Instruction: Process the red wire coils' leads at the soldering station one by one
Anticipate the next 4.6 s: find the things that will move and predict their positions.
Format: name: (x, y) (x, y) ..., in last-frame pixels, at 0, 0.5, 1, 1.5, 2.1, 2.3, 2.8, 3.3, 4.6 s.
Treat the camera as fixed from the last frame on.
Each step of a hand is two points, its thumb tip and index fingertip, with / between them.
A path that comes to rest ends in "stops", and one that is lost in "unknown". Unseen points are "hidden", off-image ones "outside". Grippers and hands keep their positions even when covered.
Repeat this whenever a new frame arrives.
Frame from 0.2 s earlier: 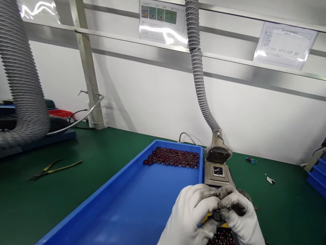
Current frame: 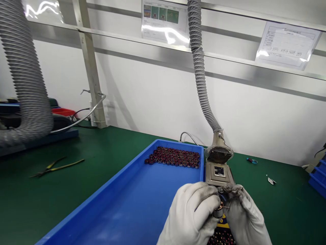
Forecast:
red wire coil on black ring core: (219, 208) (214, 206) (211, 207) (209, 207) (207, 212) (211, 207) (208, 207) (209, 207) (211, 211)
left hand: (220, 211)/(220, 203) (216, 213)/(221, 203) (210, 211)/(215, 203) (202, 201)/(207, 202) (208, 206)/(209, 206) (194, 201)/(195, 191) (197, 207)/(201, 194) (197, 206)/(199, 191) (198, 197)/(200, 195)
right hand: (236, 197)/(228, 190) (214, 205)/(214, 195) (213, 208)/(211, 196) (213, 206)/(210, 196) (212, 210)/(206, 197) (217, 210)/(210, 199) (215, 210)/(209, 196) (217, 211)/(209, 198) (211, 214)/(213, 225)

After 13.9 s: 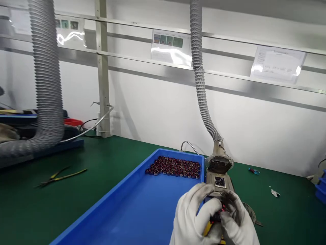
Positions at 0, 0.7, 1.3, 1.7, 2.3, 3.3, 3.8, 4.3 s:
red wire coil on black ring core: (220, 210) (220, 216) (216, 214) (208, 218) (210, 216) (214, 219) (215, 220) (208, 225)
left hand: (212, 217)/(218, 206) (214, 220)/(215, 212) (216, 234)/(218, 200) (198, 204)/(202, 206) (197, 218)/(202, 206) (206, 219)/(206, 191) (208, 209)/(208, 197) (206, 211)/(207, 203)
right hand: (223, 213)/(222, 195) (240, 206)/(233, 203) (220, 210)/(216, 207) (210, 217)/(210, 209) (215, 219)/(211, 207) unknown

